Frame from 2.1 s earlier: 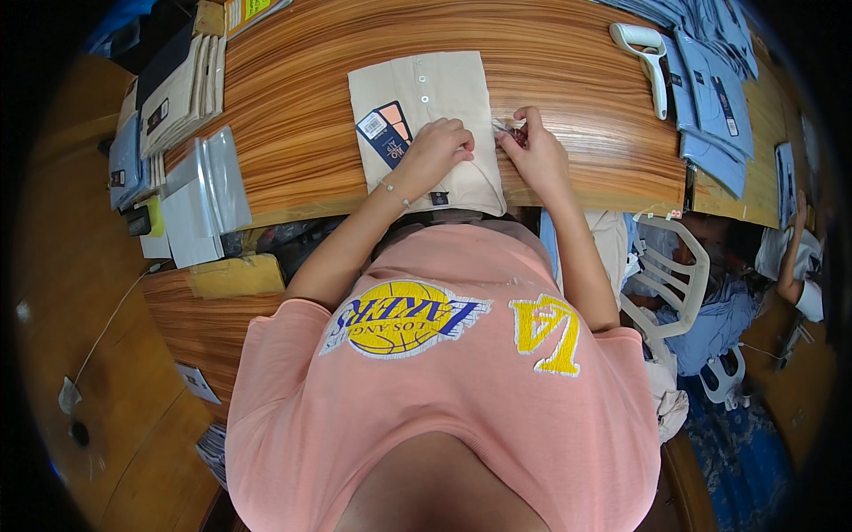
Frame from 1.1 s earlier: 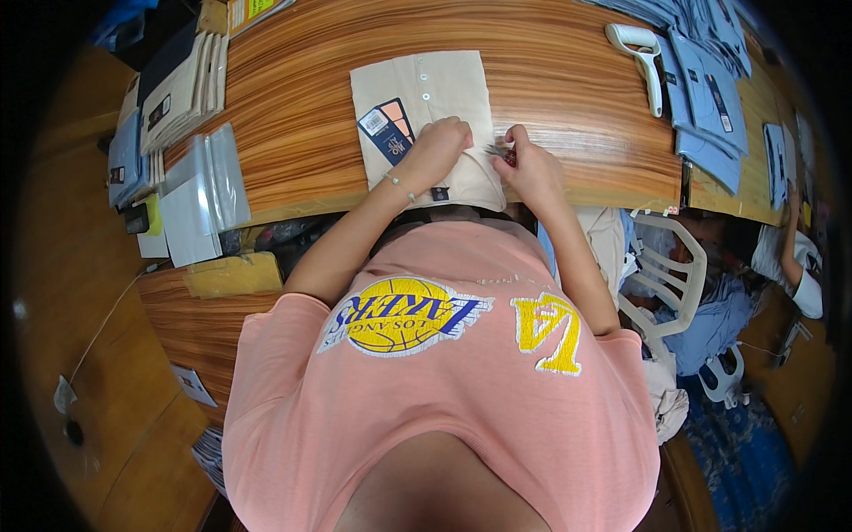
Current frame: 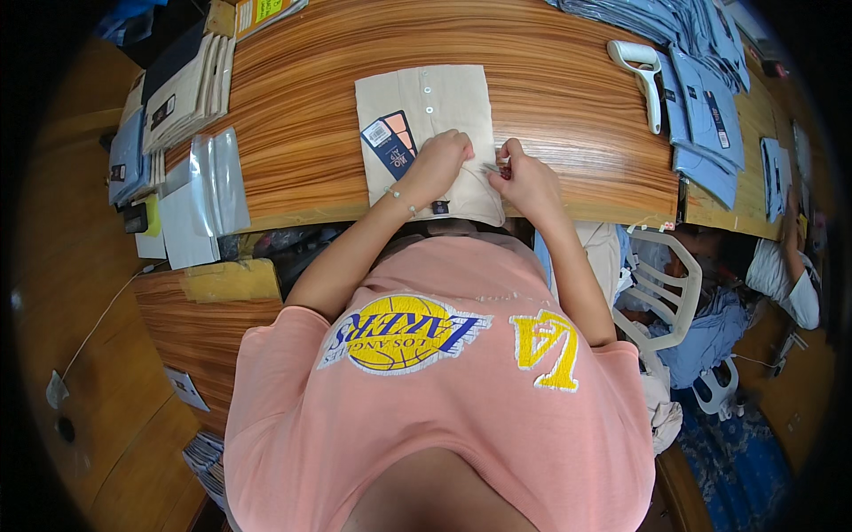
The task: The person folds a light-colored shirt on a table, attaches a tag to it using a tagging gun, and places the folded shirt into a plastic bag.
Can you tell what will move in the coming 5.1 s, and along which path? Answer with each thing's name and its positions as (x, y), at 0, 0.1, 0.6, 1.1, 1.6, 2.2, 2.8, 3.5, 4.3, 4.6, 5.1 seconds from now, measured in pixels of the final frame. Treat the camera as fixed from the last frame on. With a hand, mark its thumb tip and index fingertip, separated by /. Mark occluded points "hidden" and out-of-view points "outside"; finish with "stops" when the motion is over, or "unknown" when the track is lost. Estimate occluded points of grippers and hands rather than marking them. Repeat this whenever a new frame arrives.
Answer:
small thread snips: (495, 168) (495, 168) (497, 166) (488, 155) (483, 152) (485, 150) (486, 149) (572, 135) stops
navy hang tag: (390, 144) (390, 144) (390, 144) (390, 144) (390, 144) (390, 144) (390, 144) (396, 148) (469, 118) (446, 131) (446, 131)
left hand: (467, 152)/(465, 153) (466, 151)/(464, 152) (468, 154)/(464, 154) (465, 145)/(463, 147) (466, 142)/(463, 145) (467, 141)/(463, 146) (466, 140)/(463, 145) (399, 167)/(389, 147) (373, 166)/(365, 155) (385, 191)/(374, 182) (388, 215)/(391, 206)
right hand: (491, 175)/(508, 159) (489, 174)/(506, 158) (490, 173)/(507, 157) (483, 158)/(497, 142) (480, 159)/(492, 144) (482, 159)/(493, 144) (483, 159)/(494, 143) (444, 156)/(448, 147) (481, 150)/(485, 120) (498, 148)/(501, 123) (496, 213)/(495, 201)

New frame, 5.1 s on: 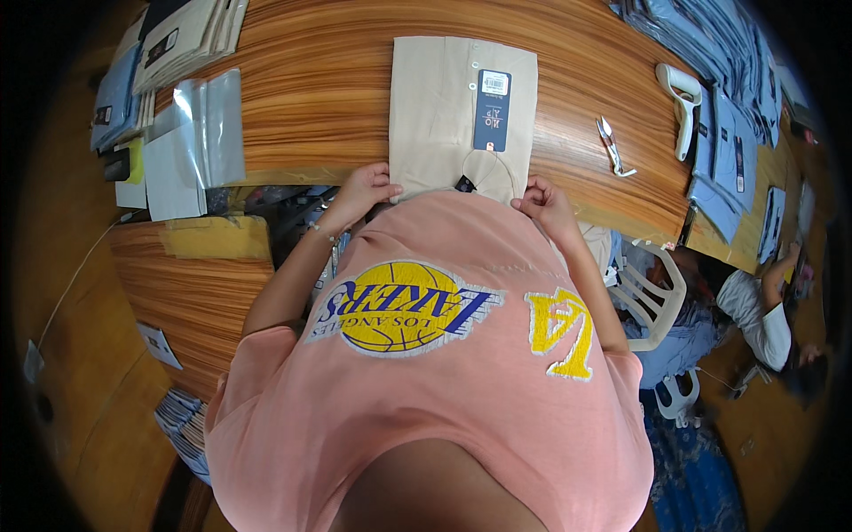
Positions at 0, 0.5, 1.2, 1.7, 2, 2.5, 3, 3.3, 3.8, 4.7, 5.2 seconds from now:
clear plastic bag: hidden hidden hidden (216, 135) (217, 125) (220, 134) (218, 181) (341, 45) outside outside (459, 29)
left hand: (401, 184)/(405, 175) (399, 201)/(399, 202) (439, 201)/(443, 191) (196, 140)/(180, 146) (228, 127)/(230, 132) (217, 144)/(219, 144) (156, 174)/(175, 157) (224, 58)/(297, 18) (410, 23)/(415, 24) (404, 50)/(402, 45) (403, 97)/(406, 83)
right hand: (513, 201)/(513, 188) (510, 210)/(507, 194) outside outside (223, 163)/(215, 152) (215, 145)/(203, 125) (209, 147)/(188, 130) (388, 7)/(386, 15) (519, 46)/(512, 36) (516, 52)/(509, 40) (527, 102)/(518, 89)

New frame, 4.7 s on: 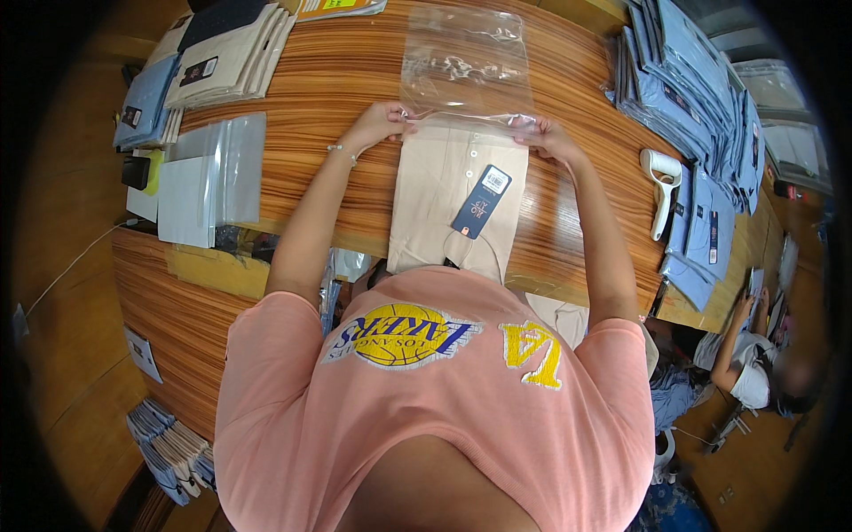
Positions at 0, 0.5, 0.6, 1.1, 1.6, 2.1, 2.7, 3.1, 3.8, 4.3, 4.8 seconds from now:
folded beige shirt: (457, 194) (457, 194) (457, 194) (453, 193) (449, 191) (452, 150) (477, 146) (485, 130) (478, 122) (474, 121) (470, 125)
clear plastic bag: (466, 73) (465, 113) (463, 130) (452, 187) (448, 189) (451, 154) (473, 148) (480, 130) (481, 134) (479, 133) (474, 140)
navy hang tag: (481, 202) (481, 202) (481, 202) (481, 202) (481, 202) (475, 138) (483, 122) hidden hidden hidden hidden
left hand: (414, 127)/(413, 121) (408, 174)/(412, 159) (405, 195)/(410, 178) (394, 255)/(395, 246) (388, 241)/(387, 240) (417, 194)/(411, 169) (438, 189)/(446, 148) (463, 163)/(473, 157) (462, 216)/(473, 196) (474, 210)/(483, 187) (432, 239)/(432, 225)
right hand: (513, 138)/(508, 124) (516, 188)/(510, 174) (514, 207)/(510, 192) (500, 269)/(503, 260) (493, 262)/(496, 257) (498, 207)/(502, 206) (478, 216)/(481, 176) (508, 182)/(511, 164) (491, 194)/(489, 185) (494, 180)/(492, 158) (474, 203)/(476, 183)

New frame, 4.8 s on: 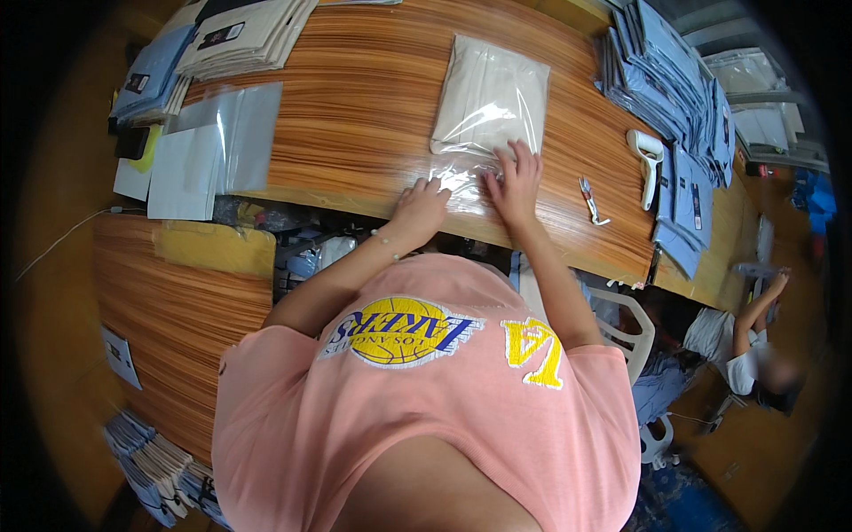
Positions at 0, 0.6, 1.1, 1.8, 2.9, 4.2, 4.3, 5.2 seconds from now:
clear plastic bag: (489, 116) (491, 128) (488, 137) (484, 129) (494, 108) (495, 107) stops
left hand: (446, 210)/(445, 197) (428, 179)/(433, 174) (420, 183)/(428, 181) (416, 164)/(425, 156) (437, 111)/(433, 115) (436, 138)/(439, 105) (438, 136)/(445, 104) (495, 57)/(490, 44)
right hand: (488, 173)/(493, 152) (423, 196)/(426, 189) (500, 343)/(506, 340) (526, 196)/(524, 188) (545, 148)/(534, 154) (520, 165)/(533, 147) (517, 161)/(528, 143) (503, 56)/(516, 47)

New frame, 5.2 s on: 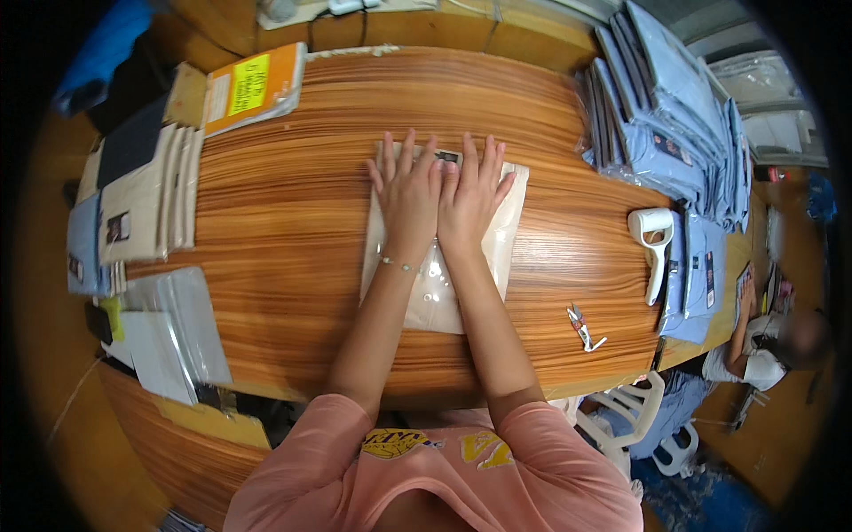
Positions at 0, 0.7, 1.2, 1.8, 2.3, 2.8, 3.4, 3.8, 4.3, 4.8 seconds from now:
folded beige shirt: (442, 239) (446, 234) (444, 237) (436, 229) (430, 222) (436, 331) (447, 316) (450, 308) (554, 326) (507, 348)
clear plastic bag: (442, 239) (446, 234) (444, 237) (436, 229) (430, 222) (436, 331) (447, 316) (450, 308) (554, 326) (507, 348)
navy hang tag: hidden hidden hidden (415, 219) (405, 208) (408, 337) (428, 309) (430, 298) (534, 343) (497, 360)
left hand: (439, 164)/(429, 139) (447, 167)/(444, 145) (448, 165)/(443, 142) (445, 175)/(428, 128) (419, 155)/(404, 115) (365, 341)/(375, 321) (339, 361)/(318, 346) (318, 350)/(303, 335) (318, 370)/(298, 350) (344, 342)/(319, 353)
right hand: (448, 163)/(466, 138) (455, 168)/(465, 149) (453, 165)/(462, 147) (469, 168)/(490, 137) (485, 159)/(506, 133) (475, 308)/(459, 299) (502, 297)/(482, 296) (514, 295)/(491, 283) (615, 373)/(629, 344) (535, 359)/(537, 345)

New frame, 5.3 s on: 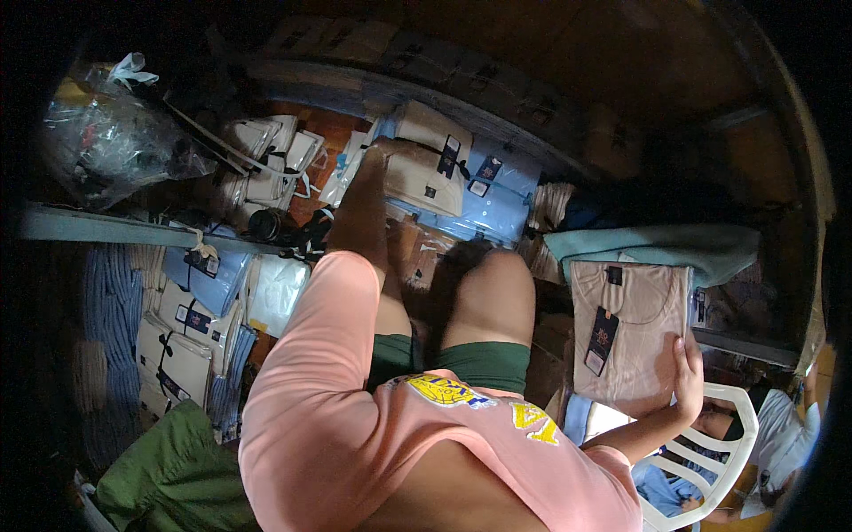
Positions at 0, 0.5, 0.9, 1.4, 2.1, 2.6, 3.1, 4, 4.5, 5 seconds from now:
folded beige shirt: (630, 332) (618, 317) (620, 314) (627, 292) (582, 288) (486, 313) (480, 310) (437, 296) (442, 289) (450, 289)
clear plastic bag: (630, 332) (618, 317) (620, 314) (627, 292) (582, 288) (486, 313) (480, 310) (437, 296) (442, 289) (450, 289)
tied bundle of bagged beige shirts: (429, 160) (429, 155) (419, 190) (442, 278) (435, 286) (400, 260) (399, 272) (432, 301) (441, 295) (452, 293)
navy hang tag: (600, 340) (590, 323) (591, 314) (591, 288) (572, 258) (483, 281) (478, 279) (476, 270) (463, 255) (474, 294)
left hand: (403, 136)/(391, 133) (431, 155)/(427, 142) (424, 201)/(402, 175) (435, 312)/(443, 314) (443, 288)/(434, 285) (433, 303)/(425, 295) (436, 309)/(430, 306) (444, 343)/(438, 324) (408, 235)/(394, 212) (391, 297)/(375, 255)
right hand: (677, 339)/(677, 326) (665, 319)/(667, 307) (664, 317)/(665, 300) (676, 309)/(673, 295) (643, 310)/(631, 295) (505, 394)/(503, 380) (482, 355)/(437, 335) (495, 330)/(490, 299) (504, 311)/(521, 301) (519, 318)/(527, 294)

